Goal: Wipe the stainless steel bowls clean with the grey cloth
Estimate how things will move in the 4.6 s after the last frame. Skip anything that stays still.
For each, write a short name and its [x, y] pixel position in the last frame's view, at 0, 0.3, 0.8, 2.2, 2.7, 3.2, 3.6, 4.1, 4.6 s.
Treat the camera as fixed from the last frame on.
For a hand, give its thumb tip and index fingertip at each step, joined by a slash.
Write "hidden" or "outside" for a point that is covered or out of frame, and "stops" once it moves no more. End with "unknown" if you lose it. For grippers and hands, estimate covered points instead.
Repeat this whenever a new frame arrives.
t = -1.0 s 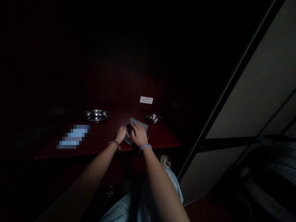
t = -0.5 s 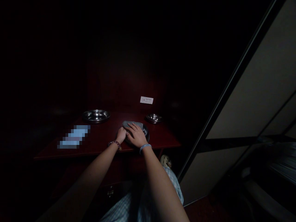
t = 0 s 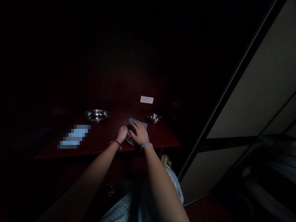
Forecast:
grey cloth: [138, 125] [139, 124] [140, 125] [140, 124] [140, 124] [140, 124] [136, 125] [132, 129] [131, 132]
right hand: [130, 131]/[130, 124] [134, 130]/[132, 123] [131, 132]/[132, 123] [133, 131]/[132, 124] [132, 132]/[132, 124] [132, 132]/[132, 124] [131, 129]/[129, 125] [131, 130]/[129, 124] [129, 131]/[129, 131]

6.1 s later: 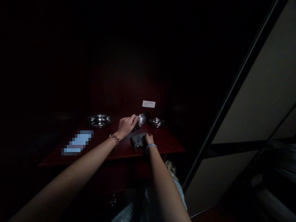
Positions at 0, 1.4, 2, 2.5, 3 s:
grey cloth: [138, 141] hidden [137, 148] stops
wide stainless steel bowl: [140, 121] [141, 143] [140, 141] [141, 138] [144, 139]
stack of small steel bowls: [156, 122] [156, 122] [157, 122] [152, 125] [144, 129]
left hand: [136, 118]/[135, 122] [132, 145]/[130, 136] [132, 146]/[131, 141] [134, 143]/[130, 136] [135, 143]/[130, 132]
right hand: [147, 132]/[147, 131] [161, 125]/[159, 126] [160, 126]/[159, 125] unknown

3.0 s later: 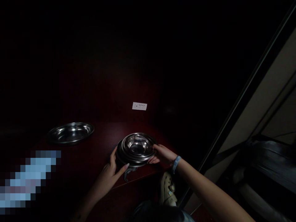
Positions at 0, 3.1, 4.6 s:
grey cloth: [129, 171] [129, 171] [131, 156]
wide stainless steel bowl: [136, 154] [150, 131] [148, 131]
stack of small steel bowls: [138, 146] [150, 128] [148, 128]
left hand: [125, 161]/[117, 146] [127, 171]/[120, 149] unknown
right hand: [149, 146]/[146, 152] [154, 130]/[153, 131] [124, 161]/[128, 149]

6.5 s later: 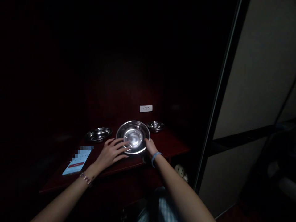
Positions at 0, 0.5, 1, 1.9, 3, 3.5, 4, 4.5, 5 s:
grey cloth: [146, 146] [149, 145] [144, 146] [135, 141] [130, 152] [129, 151] [132, 151] [141, 136] [142, 138]
wide stainless steel bowl: [133, 137] [127, 137] [123, 138] [131, 141] stops
left hand: [126, 153]/[129, 147] [123, 144]/[123, 140] [117, 144]/[117, 140] [120, 141]/[123, 140] [126, 143]/[124, 140] [126, 144]/[123, 140] stops
right hand: [144, 137]/[141, 138] [140, 134]/[136, 134] [138, 154]/[142, 142] [141, 146]/[135, 140] [131, 159]/[127, 150] [131, 158]/[126, 150] [137, 155]/[132, 152] [147, 142]/[142, 142] [149, 141]/[147, 139]

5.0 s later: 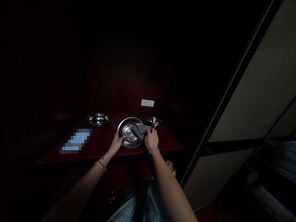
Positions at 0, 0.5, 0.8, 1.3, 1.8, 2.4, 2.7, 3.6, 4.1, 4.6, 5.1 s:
grey cloth: [141, 131] [144, 129] [144, 130] [147, 134] [144, 135] [144, 133] [144, 132] [144, 135] [148, 132] [147, 135] [144, 137]
wide stainless steel bowl: [131, 132] [132, 132] [132, 132] [135, 131] [139, 126] [135, 128] [135, 127] [136, 127] [137, 131] [138, 129] [135, 129]
left hand: [123, 135]/[123, 129] [125, 134]/[123, 128] [125, 133]/[124, 128] [126, 131]/[125, 127] [138, 136]/[137, 130] [130, 135]/[131, 131] [130, 134]/[131, 130] [133, 137]/[133, 137] [132, 138]/[132, 137] [137, 137]/[137, 136] [133, 135]/[131, 134]
right hand: [147, 135]/[145, 132] [144, 131]/[148, 131] [144, 132]/[145, 131] [141, 134]/[142, 135] [140, 134]/[140, 135] [140, 131]/[140, 131] [146, 128]/[145, 129] [142, 133]/[142, 134] [147, 131]/[146, 131] [145, 132]/[145, 135] [142, 134]/[143, 136]

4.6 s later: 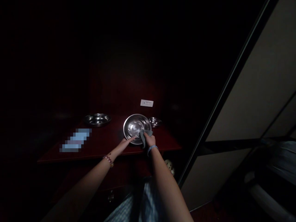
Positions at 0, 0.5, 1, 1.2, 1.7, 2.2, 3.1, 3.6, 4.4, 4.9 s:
grey cloth: [146, 135] [143, 136] [142, 134] [142, 134] [141, 135] stops
left hand: [136, 136]/[136, 135] [132, 134]/[130, 134] stops
right hand: [144, 132]/[144, 134] [141, 133]/[142, 135] [144, 131]/[148, 126] [143, 131]/[146, 126] [143, 131]/[141, 131] stops

